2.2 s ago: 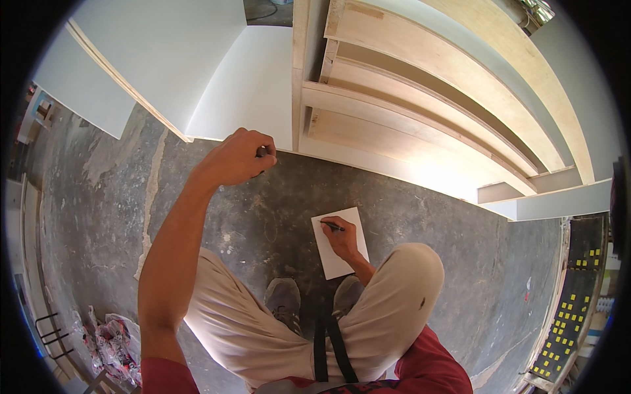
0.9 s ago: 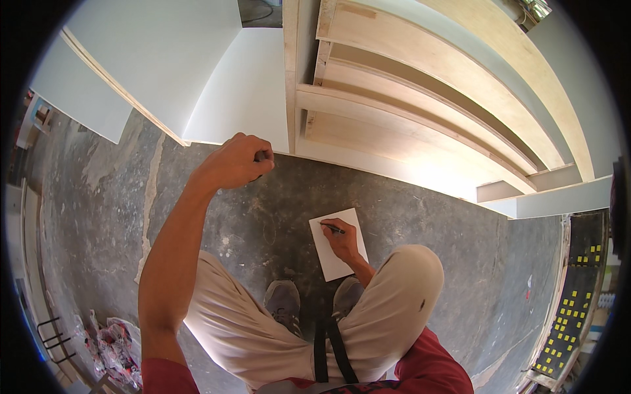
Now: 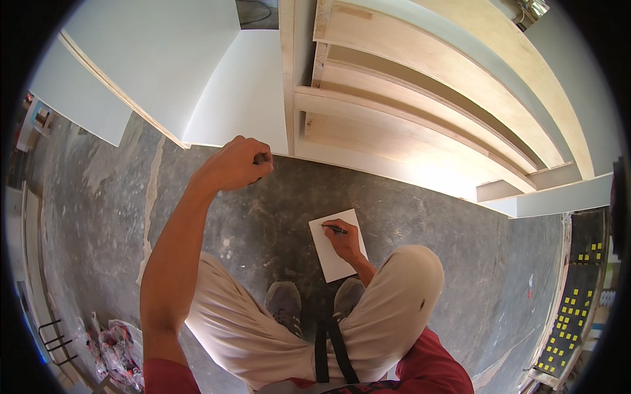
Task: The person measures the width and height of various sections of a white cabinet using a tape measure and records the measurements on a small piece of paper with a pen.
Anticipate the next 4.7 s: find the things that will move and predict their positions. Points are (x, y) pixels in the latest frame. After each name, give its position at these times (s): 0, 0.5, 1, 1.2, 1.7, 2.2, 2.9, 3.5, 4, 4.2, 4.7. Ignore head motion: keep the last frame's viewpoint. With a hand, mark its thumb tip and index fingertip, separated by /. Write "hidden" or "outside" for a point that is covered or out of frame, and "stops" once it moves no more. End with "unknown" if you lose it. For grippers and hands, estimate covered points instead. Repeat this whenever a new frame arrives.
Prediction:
black and yellow tape measure: (259, 160) (262, 159) (261, 161) (264, 158) (312, 157) (331, 143) (576, 245) hidden hidden hidden hidden
left hand: (267, 168)/(264, 169) (268, 168)/(264, 169) (269, 170)/(264, 170) (270, 166)/(265, 168) (321, 138)/(319, 135) (296, 110)/(293, 108) (169, 128)/(176, 128) (275, 153)/(279, 151) (287, 153)/(288, 149) (284, 151)/(285, 148) (293, 153)/(294, 150)
right hand: (326, 228)/(325, 224) (328, 227)/(327, 222) (328, 228)/(328, 223) (332, 223)/(330, 220) (328, 177)/(326, 154) (310, 165)/(324, 117) (559, 228)/(571, 214) unknown

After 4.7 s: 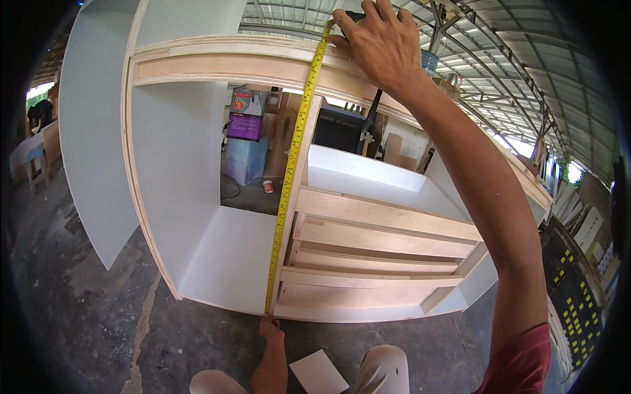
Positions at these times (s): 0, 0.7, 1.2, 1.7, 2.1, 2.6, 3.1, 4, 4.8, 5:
black and yellow tape measure: (351, 20) (352, 18) (351, 17) (348, 16) (346, 20) (347, 26) (354, 29) (335, 12) (327, 20) (327, 20)
right hand: (335, 37)/(350, 16) (336, 35)/(351, 14) (341, 31)/(353, 15) (345, 28)/(354, 15) (340, 34)/(353, 23) (341, 43)/(357, 28) (350, 42)/(362, 32) (344, 24)/(353, 19) (338, 30)/(348, 25) (337, 30)/(348, 26)

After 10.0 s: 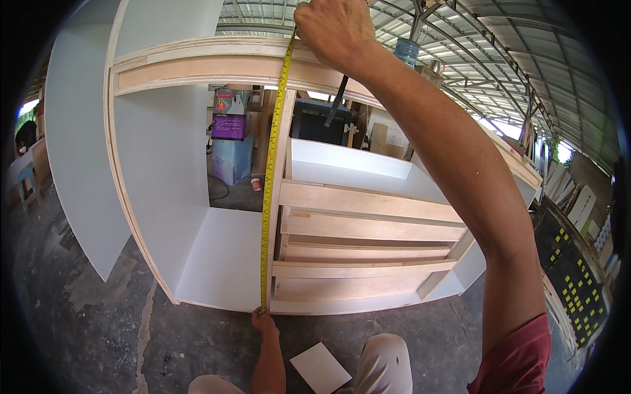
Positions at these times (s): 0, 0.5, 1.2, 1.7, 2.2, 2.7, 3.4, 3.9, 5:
black and yellow tape measure: (302, 16) (300, 14) (303, 16) (306, 22) (379, 255) (352, 351) (383, 349) (389, 356) (389, 356)
left hand: (262, 308)/(261, 306) (262, 307)/(260, 306) (264, 308)/(262, 306) (262, 308)/(261, 307) (266, 320)/(265, 318) (341, 354)/(343, 351) (305, 353)/(295, 350) (299, 343)/(302, 345) (300, 343)/(305, 346)
right hand: (304, 29)/(319, 19) (305, 29)/(317, 20) (307, 27)/(320, 20) (310, 40)/(317, 32) (377, 264)/(377, 254) (365, 359)/(365, 352) (372, 358)/(376, 351) (328, 359)/(322, 361) (313, 359)/(313, 356)

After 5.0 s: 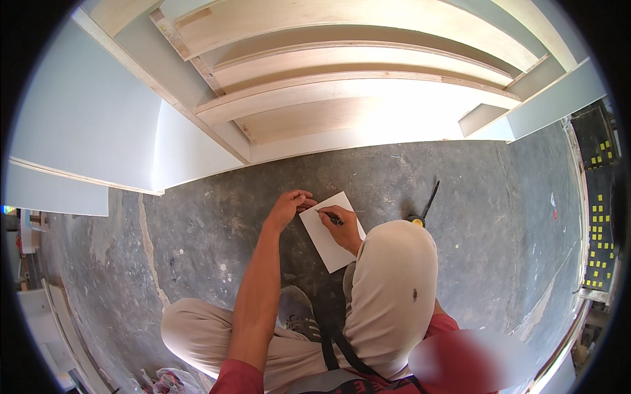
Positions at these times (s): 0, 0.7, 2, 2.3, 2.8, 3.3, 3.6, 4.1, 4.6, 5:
black and yellow tape measure: (416, 222) (416, 222) (416, 222) (416, 222) (416, 222) (414, 216) (424, 217) (413, 200) (392, 115) outside
black pen: (331, 217) (334, 216) (336, 215) (338, 215) (336, 217) hidden hidden hidden (419, 122) (429, 7)
left hand: (304, 194)/(312, 195) (303, 195)/(311, 196) (302, 195)/(310, 196) (303, 195)/(310, 196) (302, 195)/(309, 196) (305, 192)/(312, 194) (308, 189)/(312, 190) (378, 179)/(377, 178) (380, 107)/(380, 87) (351, 31)/outside
right hand: (321, 216)/(321, 211) (324, 213)/(324, 209) (326, 213)/(327, 209) (328, 211)/(329, 208) (328, 212)/(328, 208) (403, 218)/(402, 210) (413, 223)/(419, 211) (403, 203)/(419, 184) (377, 140)/(402, 83) (370, 39)/outside

